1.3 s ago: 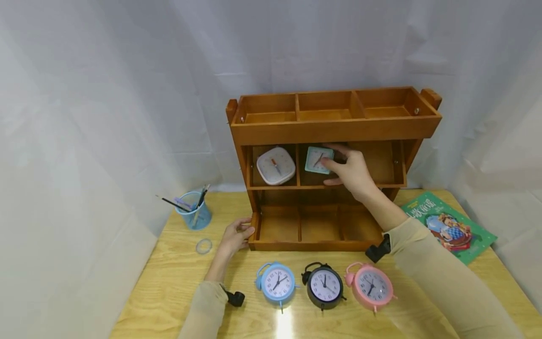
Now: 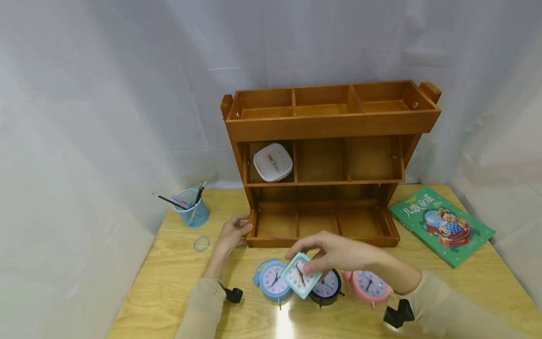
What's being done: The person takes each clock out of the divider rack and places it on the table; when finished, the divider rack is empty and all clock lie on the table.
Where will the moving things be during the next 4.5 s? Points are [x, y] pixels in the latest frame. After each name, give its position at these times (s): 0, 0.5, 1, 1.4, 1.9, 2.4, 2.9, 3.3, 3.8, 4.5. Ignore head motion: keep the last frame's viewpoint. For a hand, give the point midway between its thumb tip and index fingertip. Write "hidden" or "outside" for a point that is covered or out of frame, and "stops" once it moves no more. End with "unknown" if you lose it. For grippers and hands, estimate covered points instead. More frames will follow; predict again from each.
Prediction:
small mint-green square clock: [302, 275] [296, 326] [293, 332] [293, 333] [290, 336] [290, 337] [293, 333] stops
right hand: [286, 261] [278, 318] [277, 332] [278, 333] [278, 331] [277, 332] [276, 303] [266, 230] [252, 171] [250, 163]

